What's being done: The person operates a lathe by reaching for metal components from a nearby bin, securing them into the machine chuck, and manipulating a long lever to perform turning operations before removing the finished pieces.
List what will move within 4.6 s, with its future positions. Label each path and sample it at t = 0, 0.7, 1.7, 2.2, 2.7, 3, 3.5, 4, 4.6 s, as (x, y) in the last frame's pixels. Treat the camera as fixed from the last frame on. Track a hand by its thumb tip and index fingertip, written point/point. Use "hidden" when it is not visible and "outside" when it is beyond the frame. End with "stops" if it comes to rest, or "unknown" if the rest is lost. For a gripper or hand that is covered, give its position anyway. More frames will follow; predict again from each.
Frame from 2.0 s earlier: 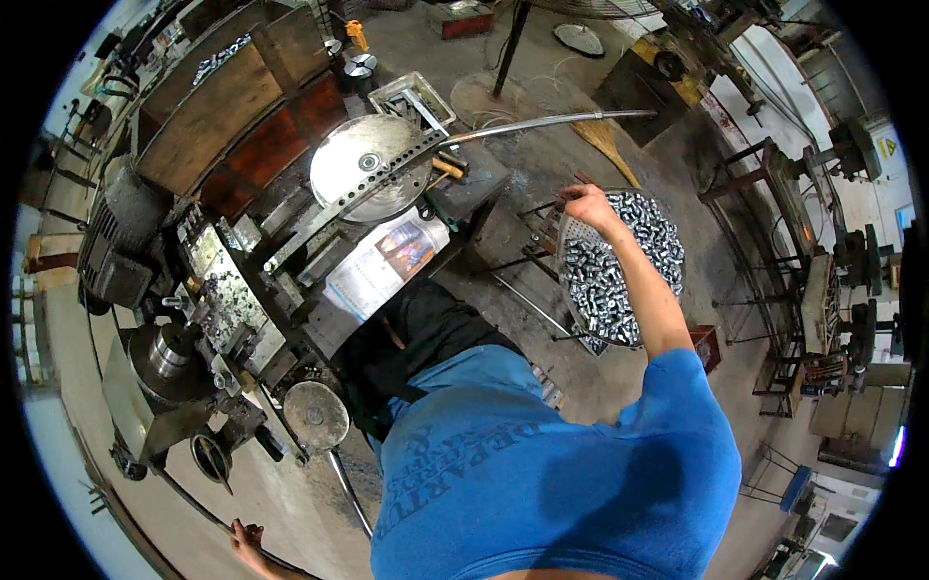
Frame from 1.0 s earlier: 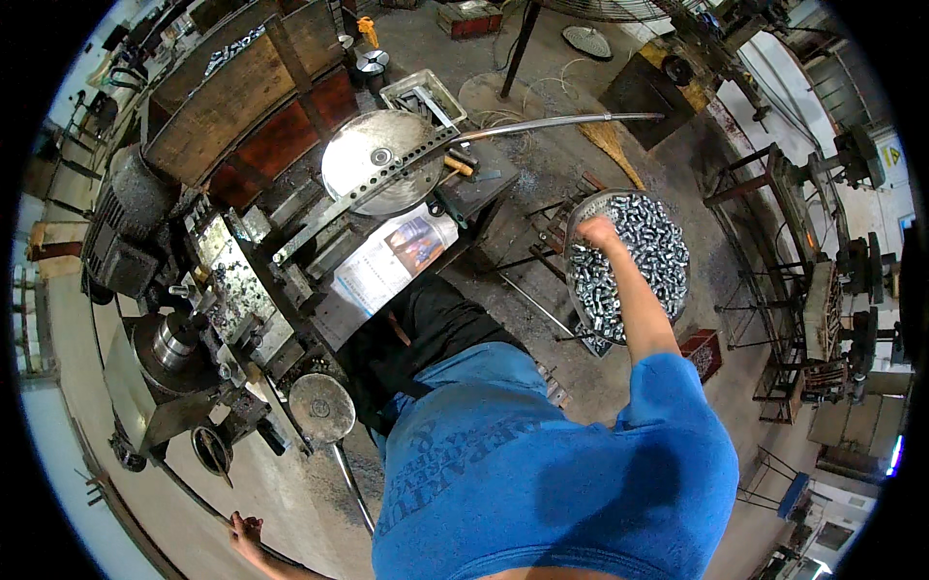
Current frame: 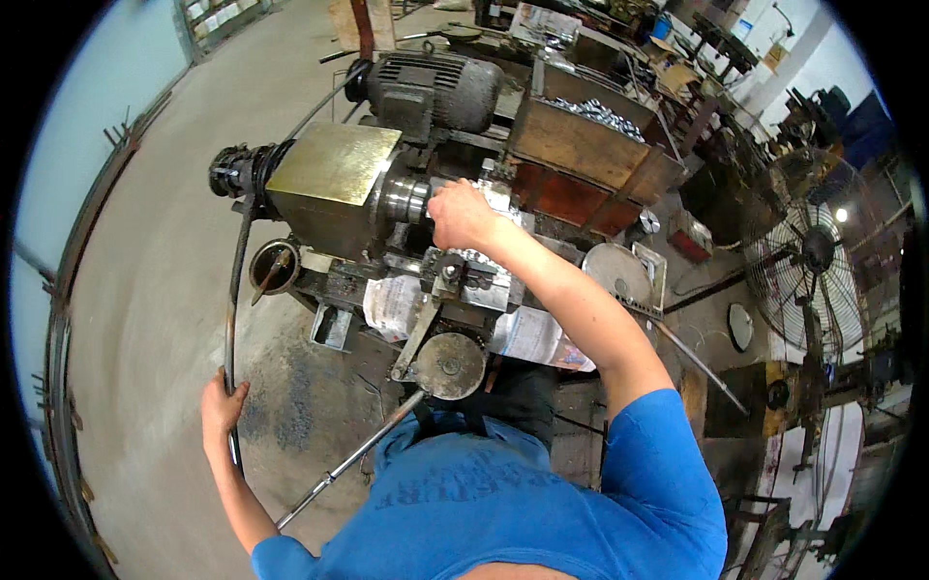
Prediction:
long curved steel lever: (231, 319) (223, 331) (199, 311) stops
straight steel lever on a round disc: (697, 362) (697, 362) (706, 369) (655, 401) (623, 427) (657, 400) (703, 368) stops
lathe tool carriage: (476, 254) (476, 254) (476, 254) (461, 244) (455, 244) (449, 245) (471, 243) (482, 245) (482, 245)
left hand: (244, 387)/(226, 377) (220, 385)/(210, 379) (306, 326)/(307, 320) (295, 393)/(290, 390) (312, 357)/(307, 353) (304, 334)/(294, 328) (331, 328)/(315, 332) (325, 339)/(313, 330) (175, 310)/(174, 307)
right hand: (449, 234)/(448, 220) (425, 208)/(430, 202) (665, 325)/(668, 310) (659, 417)/(669, 411) (621, 436)/(636, 432) (662, 409)/(677, 398) (671, 343)/(682, 317) (582, 410)/(586, 370) (440, 235)/(438, 221)

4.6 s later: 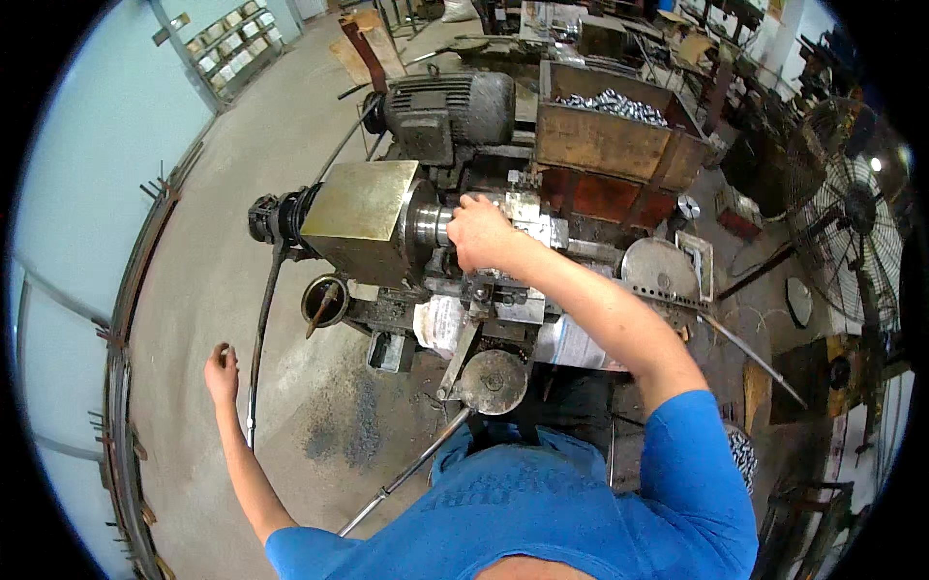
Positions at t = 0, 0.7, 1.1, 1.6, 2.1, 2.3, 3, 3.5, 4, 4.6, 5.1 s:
long curved steel lever: (257, 355) (287, 333) (283, 341) (266, 331) (283, 342) (286, 346) (287, 364) (262, 351) (246, 345) (260, 347) (260, 347)
small shiny metal fitting: (453, 226) (522, 177) hidden hidden hidden hidden hidden hidden hidden hidden hidden
small shiny metal fitting: hidden hidden hidden (696, 449) (711, 438) (692, 353) (469, 220) (461, 224) stops
left hand: (233, 348)/(231, 346) (301, 362)/(300, 362) (292, 360)/(293, 360) (285, 346)/(281, 348) (294, 359)/(293, 362) (299, 357)/(300, 360) (305, 405)/(289, 397) (257, 400)/(251, 397) (251, 360)/(242, 351) (363, 353)/(362, 347) (346, 380)/(340, 372)
right hand: (471, 256)/(468, 242) (528, 190)/(538, 180) (636, 250)/(636, 221) (690, 458)/(694, 452) (704, 445)/(705, 441) (693, 387)/(692, 360) (485, 254)/(480, 239) (468, 251)/(468, 238) (425, 442)/(381, 392) (644, 369)/(617, 320) (738, 364)/(748, 354)

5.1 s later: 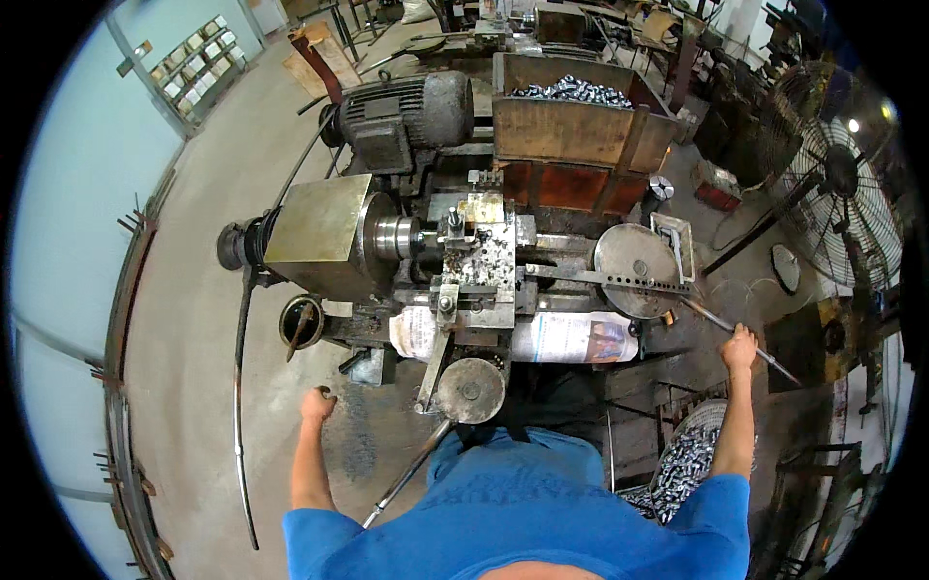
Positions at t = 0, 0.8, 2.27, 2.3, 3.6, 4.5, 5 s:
straight steel lever on a round disc: (740, 338) (679, 402) (743, 335) stops
lathe tool carriage: (480, 258) (460, 260) (483, 261) stops
small shiny metal fitting: hidden hidden hidden hidden (713, 419) (615, 337) (429, 307)
left hand: (333, 398)/(326, 390) (352, 404)/(348, 397) (241, 378)/(234, 380) (237, 384)/(230, 390) (266, 387)/(266, 372) (354, 318)/(355, 306) (419, 296)/(435, 297)
right hand: (728, 342)/(737, 331) (667, 416)/(684, 405) (437, 263)/(434, 253) (435, 262)/(432, 253) (710, 427)/(715, 417) (617, 374)/(619, 345) (454, 361)/(457, 349)

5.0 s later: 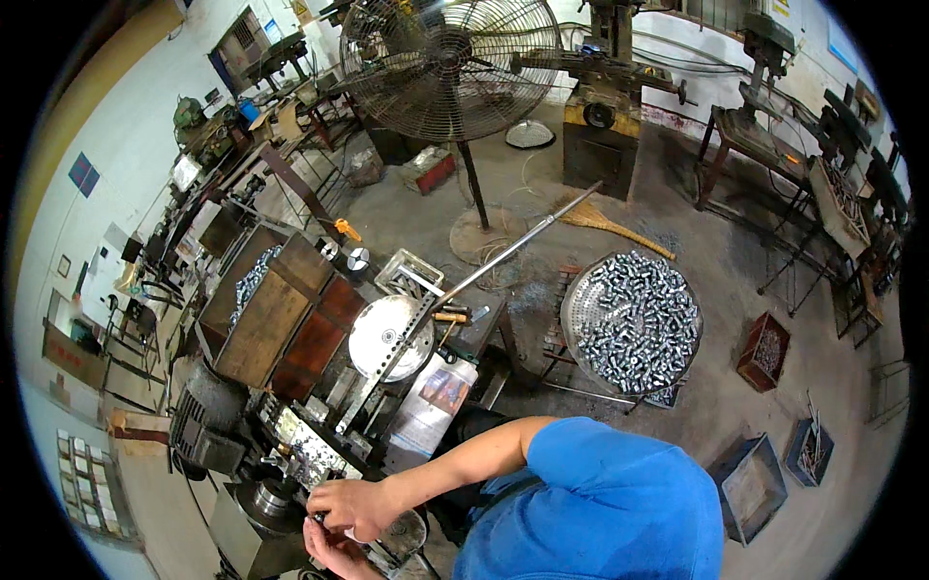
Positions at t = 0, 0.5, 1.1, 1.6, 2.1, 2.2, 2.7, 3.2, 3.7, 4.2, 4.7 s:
straight steel lever on a round disc: (520, 244) (520, 244) (520, 244) (520, 244) (520, 244) (520, 244) (520, 244) (514, 246) (555, 317) (551, 333) (517, 240)
lathe tool carriage: (312, 449) (312, 449) (312, 449) (312, 449) (312, 449) (312, 449) (312, 449) (312, 449) (321, 458) (321, 459) (336, 449)
small shiny metal fitting: (318, 518) (326, 530) (311, 509) (286, 476) (279, 472) (279, 471) (286, 477) stops
left hand: (301, 521)/(313, 510) (320, 529)/(327, 532) outside outside outside outside outside outside outside outside (385, 564)/(382, 573)
right hand: (354, 531)/(346, 524) (359, 539)/(355, 531) (322, 519)/(310, 515) (298, 478)/(293, 471) (284, 486)/(283, 473) (282, 487)/(282, 475) (294, 458)/(282, 453) (492, 269)/(478, 248) (562, 333)/(560, 313) (554, 350)/(559, 330) (508, 250)/(503, 234)

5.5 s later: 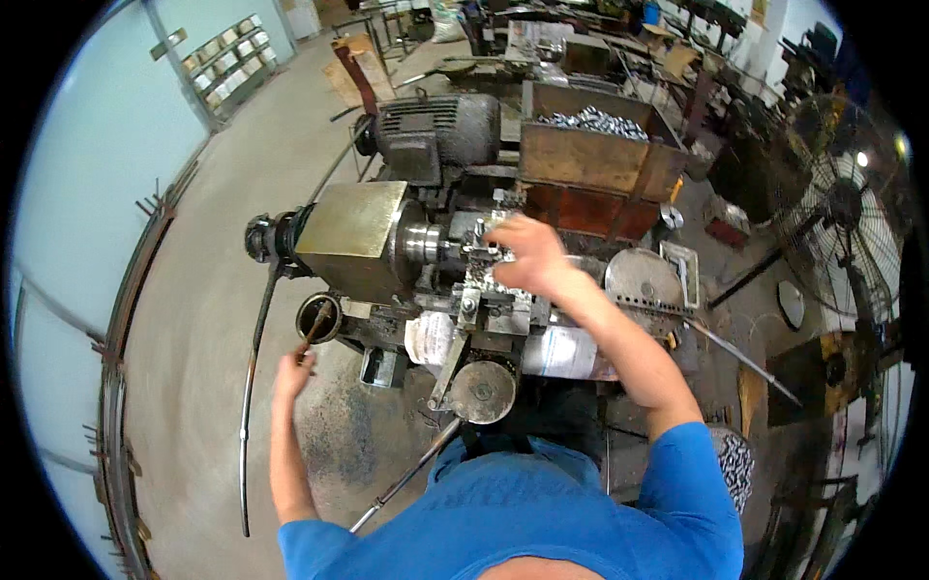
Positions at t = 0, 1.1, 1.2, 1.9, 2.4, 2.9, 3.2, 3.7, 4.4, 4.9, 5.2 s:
long curved steel lever: (253, 362) (272, 353) (269, 348) (260, 351) (279, 363) (284, 372) (287, 374) (242, 358) (253, 363) stops
straight steel lever on a round disc: (745, 360) (745, 360) (745, 360) (745, 360) (745, 360) (745, 360) (745, 360) (745, 360) (745, 360) (735, 374) (694, 426)
small shiny metal fitting: hidden hidden hidden (676, 448) (708, 406) (455, 241) (462, 238) (456, 231) (454, 245) stops
left hand: (313, 358)/(309, 350) (285, 376)/(284, 376) (281, 375)/(281, 373) (280, 364)/(282, 365) (293, 372)/(295, 375) (297, 413)/(280, 398) (299, 419)/(283, 412) (229, 400)/(227, 397) (367, 378)/(364, 368) (346, 399)/(341, 390) (345, 430)/(342, 425)
right hand: (502, 269)/(492, 240) (586, 201)/(575, 155) (628, 254)/(621, 221) (675, 451)/(677, 452) (702, 411)/(702, 404) (469, 271)/(468, 257) (465, 263)/(466, 250) (446, 251)/(456, 241) (671, 320)/(670, 305) (731, 386)/(738, 381) (683, 441)/(698, 433)

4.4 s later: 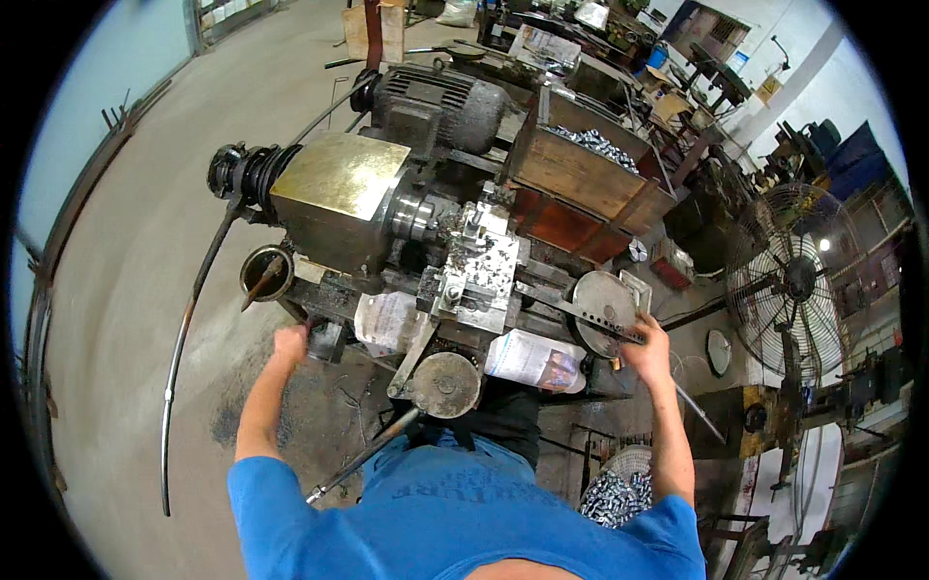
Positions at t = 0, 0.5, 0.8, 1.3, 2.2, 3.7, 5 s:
long curved steel lever: (189, 315) (189, 315) (189, 315) (189, 315) (189, 315) (221, 305) (245, 342)
straight steel lever on a round disc: (685, 396) (668, 404) (627, 445) (620, 441) (680, 394) (688, 399) (688, 399)
lathe tool carriage: (482, 267) (466, 263) (459, 261) (453, 260) (467, 265) (480, 268) (480, 268)
left hand: (302, 347)/(301, 336) (278, 366)/(272, 356) (272, 401)/(269, 395) (289, 357)/(282, 345) (314, 351)/(304, 347) (226, 336)/(225, 335) (462, 343)/(469, 348)
right hand: (630, 345)/(631, 331) (662, 414)/(669, 411) (615, 457)/(629, 452) (612, 454)/(622, 452) (644, 384)/(661, 363) (646, 219)/(658, 189) (532, 402)/(518, 377)

